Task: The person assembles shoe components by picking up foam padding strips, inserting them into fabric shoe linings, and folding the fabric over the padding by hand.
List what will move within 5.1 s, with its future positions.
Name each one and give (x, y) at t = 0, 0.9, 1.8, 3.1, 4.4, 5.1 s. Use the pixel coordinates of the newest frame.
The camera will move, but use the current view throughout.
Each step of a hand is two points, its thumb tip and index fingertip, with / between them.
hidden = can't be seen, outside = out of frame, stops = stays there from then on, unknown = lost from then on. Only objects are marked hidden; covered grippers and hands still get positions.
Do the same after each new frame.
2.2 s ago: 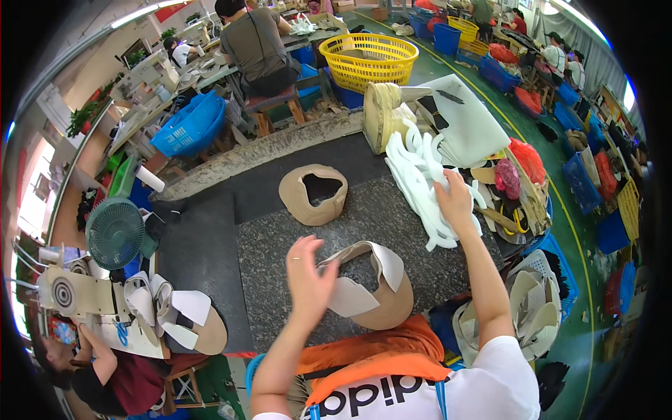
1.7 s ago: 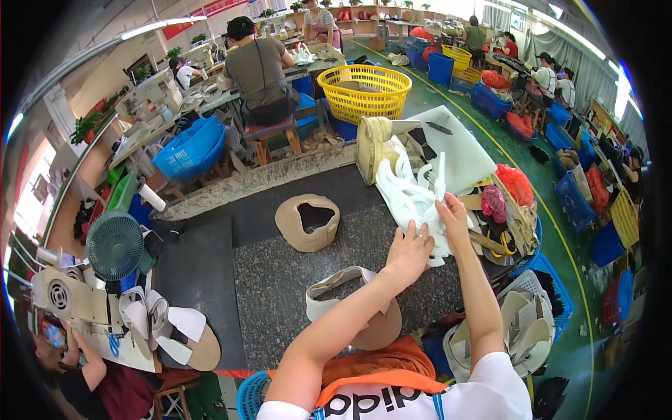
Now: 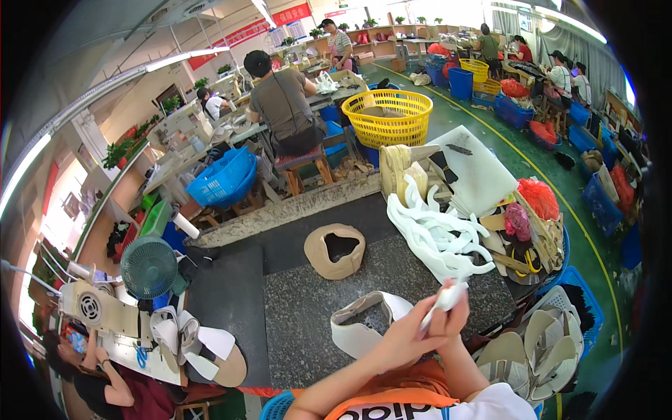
tan shoe upper with white lining: (368, 323) (368, 323) (368, 323) (368, 323) (368, 323) (385, 358)
white foam padding strip: (442, 303) (258, 342) (274, 330) (283, 352) (337, 308) (329, 328)
white foam padding strip: (452, 295) (488, 234) (420, 264) hidden hidden hidden
left hand: (441, 332)/(439, 300) (251, 344)/(275, 340) (271, 345)/(263, 338) (292, 354)/(284, 351) (361, 350)/(355, 328) (372, 364)/(363, 360)
right hand: (437, 303)/(450, 281) (482, 260)/(485, 248) (419, 274)/(419, 269) (439, 259)/(453, 236) (366, 314)/(362, 304) (354, 326)/(352, 318)

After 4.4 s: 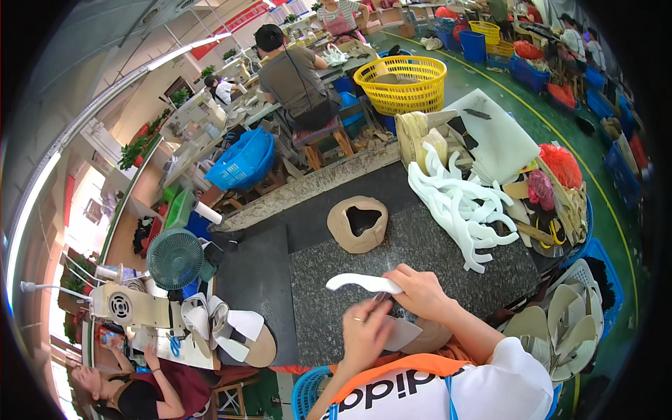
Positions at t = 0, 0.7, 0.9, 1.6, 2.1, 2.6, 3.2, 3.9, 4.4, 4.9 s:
tan shoe upper with white lining: (412, 331) (413, 332) (401, 332) (386, 325) (393, 317) (397, 304) (398, 305) (399, 307) (397, 305) (408, 316)
white foam padding strip: (365, 281) (358, 301) (356, 299) (375, 241) (350, 273) (358, 274) (369, 288) (371, 295) (372, 288) (380, 299)
left hand: (389, 324)/(384, 301) (399, 338)/(391, 334) (388, 327)/(381, 328) (365, 291)/(358, 290) (364, 288)/(367, 282) (362, 283)/(365, 277) (364, 280)/(371, 275) (372, 292)/(377, 279) (378, 285)/(377, 277) (380, 290)/(379, 281)
right hand: (394, 287)/(390, 277) (382, 300)/(380, 291) (384, 296)/(384, 291) (378, 277)/(387, 262) (376, 285)/(376, 279) (376, 278)/(375, 272) (392, 281)/(391, 276) (382, 285)/(386, 281) (391, 272)/(395, 268) (399, 295)/(397, 288)

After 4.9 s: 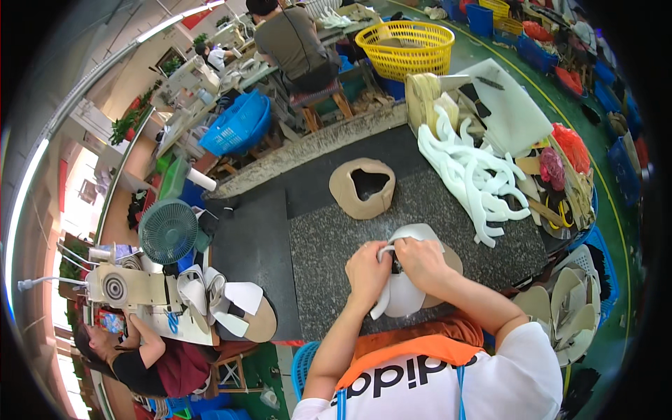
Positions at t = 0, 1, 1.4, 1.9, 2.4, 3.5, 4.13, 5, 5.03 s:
tan shoe upper with white lining: (414, 281) (407, 270) (408, 268) (380, 289) (389, 286) (356, 272) (361, 279) (364, 279) (369, 276)
white foam padding strip: (384, 262) (380, 273) (379, 269) (362, 249) (366, 239) (358, 237) (350, 244) (355, 236) (363, 234)
left hand: (384, 253)/(383, 243) (381, 240)/(387, 228) (381, 241)/(387, 231) (365, 254)/(357, 239) (363, 248)/(357, 235) (355, 257)/(354, 247) (343, 253)/(342, 247) (335, 253)/(329, 253) (335, 256)/(330, 257)
right hand: (404, 259)/(402, 251) (402, 237)/(404, 232) (397, 226)/(395, 218) (374, 266)/(370, 228) (378, 238)/(375, 231) (369, 238)/(363, 228) (364, 241)/(360, 235) (375, 283)/(365, 267) (385, 283)/(372, 268)

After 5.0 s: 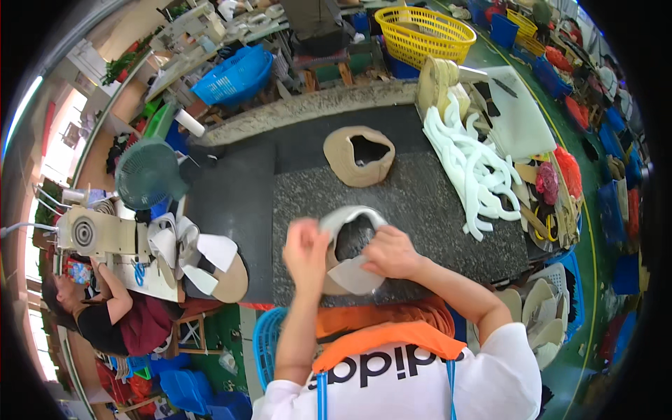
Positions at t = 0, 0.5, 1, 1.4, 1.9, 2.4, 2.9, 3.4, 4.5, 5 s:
tan shoe upper with white lining: (353, 255) (317, 240) (302, 220) (325, 226) (317, 240) (302, 238) (298, 243) (303, 236) (306, 243) (299, 253)
left hand: (320, 229)/(315, 230) (321, 253)/(326, 239) (335, 250)/(315, 234) (317, 252)/(312, 224) (322, 261)/(314, 224) (310, 263)/(309, 230) (297, 260)/(313, 231) (263, 250)/(282, 219) (291, 250)/(292, 226) (286, 262)/(285, 229)
right hand: (367, 264)/(358, 247) (328, 256)/(323, 240) (346, 210)/(346, 197) (345, 193)/(348, 195) (328, 194)/(339, 198) (306, 199)/(316, 204) (318, 254)/(321, 229) (352, 247)/(340, 233) (337, 228)/(339, 212) (329, 258)/(326, 234)

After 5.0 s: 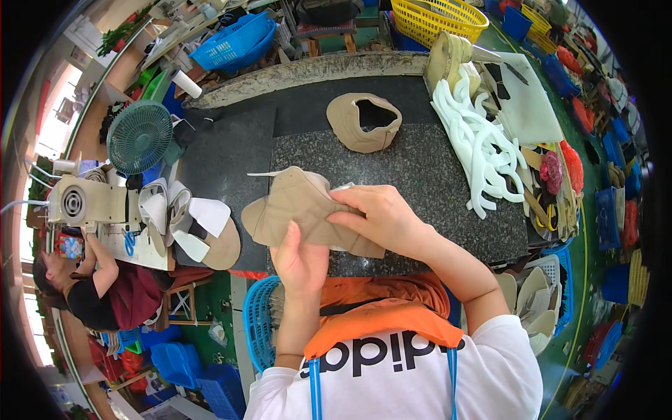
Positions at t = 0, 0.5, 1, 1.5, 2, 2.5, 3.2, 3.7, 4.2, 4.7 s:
tan shoe upper with white lining: (302, 213) (304, 217) (303, 208) (304, 199) (312, 198) (323, 200) (337, 206) (334, 206) (342, 204) (334, 211)
left hand: (288, 222)/(288, 187) (279, 230)/(273, 192) (292, 223)/(290, 186) (308, 212)/(302, 181) (331, 216)/(323, 178) (336, 244)/(332, 222) (316, 228)/(305, 214) (318, 242)/(322, 225) (296, 203)/(294, 197) (324, 251)/(328, 238)
right hand: (335, 221)/(332, 195) (339, 226)/(342, 214) (330, 210)/(349, 200) (338, 211)/(359, 209) (339, 204)/(347, 192) (344, 249)/(340, 237) (338, 220)/(326, 196) (351, 221)/(341, 217) (339, 249)/(332, 233) (344, 202)/(331, 191)

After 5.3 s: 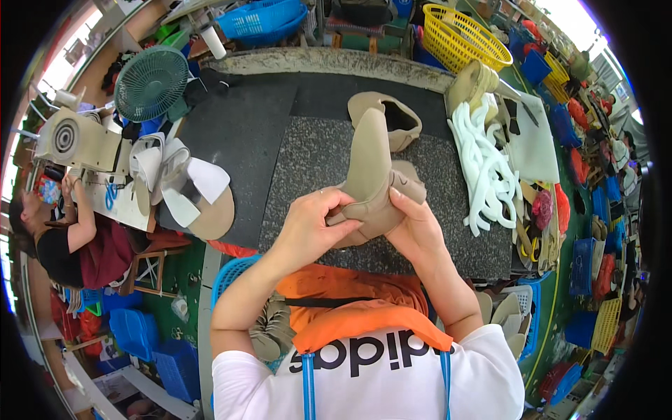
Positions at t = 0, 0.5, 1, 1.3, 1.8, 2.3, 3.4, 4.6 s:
tan shoe upper with white lining: (374, 194) (384, 206) (373, 199) (381, 204) (367, 215) (380, 214) (395, 213) (406, 200)
left hand: (352, 226)/(351, 208) (352, 240)/(351, 220) (324, 191)/(322, 178) (349, 203)/(348, 193) (331, 191)/(329, 189) (361, 201)/(356, 191) (384, 242)/(381, 242) (381, 233)/(385, 212)
right hand: (394, 189)/(383, 172) (399, 203)/(391, 180) (387, 212)/(360, 199) (391, 222)/(370, 203) (397, 230)/(377, 204) (387, 225)/(385, 198) (400, 245)/(392, 202) (407, 216)/(400, 195)

